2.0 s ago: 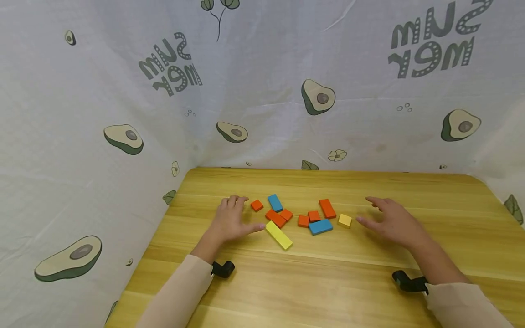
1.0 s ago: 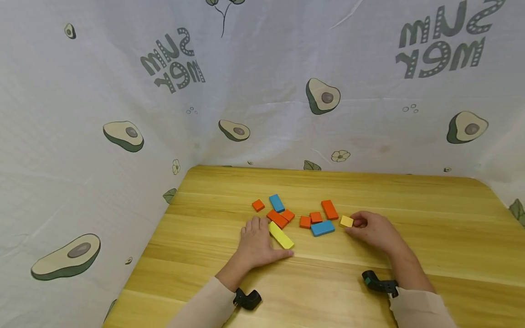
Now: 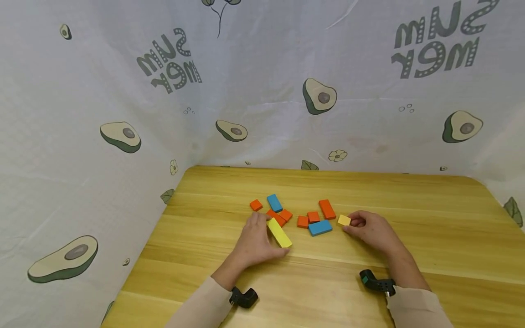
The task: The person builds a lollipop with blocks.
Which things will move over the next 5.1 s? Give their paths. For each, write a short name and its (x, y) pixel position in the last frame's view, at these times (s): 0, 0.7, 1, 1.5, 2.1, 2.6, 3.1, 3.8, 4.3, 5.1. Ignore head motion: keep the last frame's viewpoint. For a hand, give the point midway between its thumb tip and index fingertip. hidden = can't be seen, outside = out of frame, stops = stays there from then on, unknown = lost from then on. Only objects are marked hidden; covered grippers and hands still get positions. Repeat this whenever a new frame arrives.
long yellow block: (279, 233) (298, 253) (305, 260) stops
small yellow square block: (344, 220) (344, 220) (344, 220) (344, 220) (343, 221) (343, 220) (323, 223) (304, 237) stops
left hand: (290, 235) (310, 255) (317, 262) (321, 266) stops
right hand: (357, 227) (357, 226) (357, 226) (356, 226) (356, 226) (356, 225) (336, 228) (316, 241) stops

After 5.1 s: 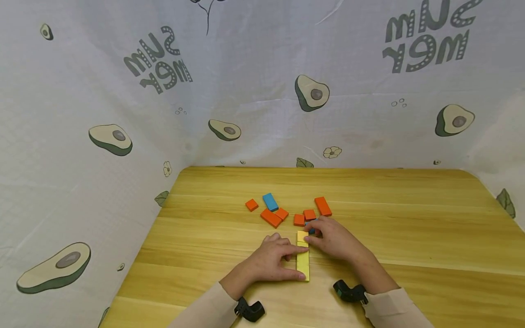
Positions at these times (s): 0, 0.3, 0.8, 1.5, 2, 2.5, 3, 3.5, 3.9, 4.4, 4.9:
left hand: (318, 266) (318, 266) (317, 266) (316, 255) (317, 254) (317, 255) (317, 258) stops
right hand: (315, 238) (314, 238) (314, 238) (318, 232) (335, 221) (333, 224) (334, 228) (335, 229) (334, 230) (326, 231) (321, 237)

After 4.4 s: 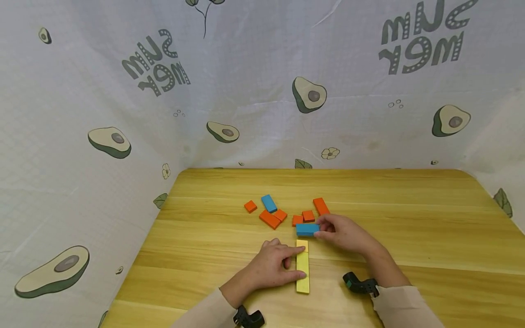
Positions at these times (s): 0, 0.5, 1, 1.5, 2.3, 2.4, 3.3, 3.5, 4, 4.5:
right hand: (324, 232) (319, 238) (319, 239) (320, 239) (318, 224) (315, 222) (307, 223) (306, 223) (306, 222) (318, 213)

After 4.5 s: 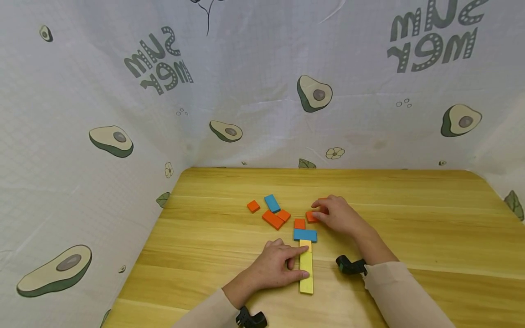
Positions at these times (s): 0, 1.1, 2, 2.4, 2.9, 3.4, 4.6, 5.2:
right hand: (322, 214) (323, 222) (323, 225) (322, 225) (322, 226) (327, 217) (336, 210) (333, 216)

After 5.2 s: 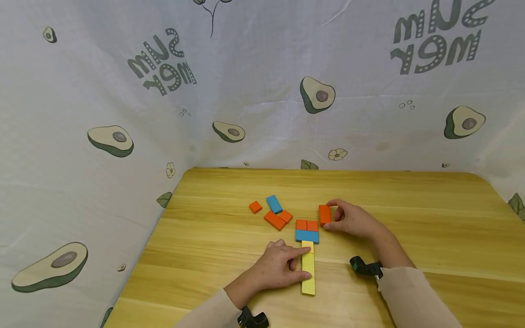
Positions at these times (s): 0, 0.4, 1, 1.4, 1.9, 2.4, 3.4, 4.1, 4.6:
orange rectangular block: (275, 220) (275, 220) (275, 220) (275, 220) (275, 220) (276, 219) (284, 231) (288, 223) (292, 218)
small orange square block: (285, 216) (285, 216) (285, 216) (285, 216) (285, 216) (285, 216) (285, 216) (290, 209) (291, 204)
left hand: (322, 265) (322, 264) (322, 264) (322, 265) (320, 261) (289, 221) (295, 232) (297, 221) (302, 217)

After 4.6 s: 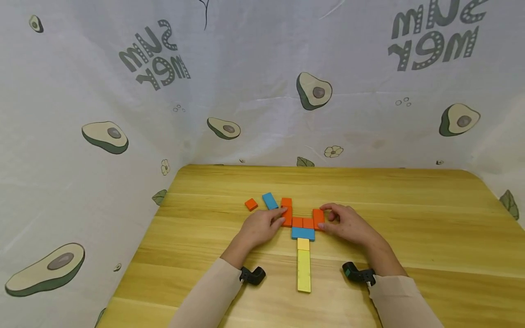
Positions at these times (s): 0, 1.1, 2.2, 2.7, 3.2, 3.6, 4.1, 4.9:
small orange square block: (251, 204) (251, 204) (251, 204) (252, 203) (269, 202) (299, 209) (305, 211) (308, 213)
left hand: (297, 215) (296, 214) (258, 207) (259, 206) (277, 206) (306, 211) (314, 209) (317, 211)

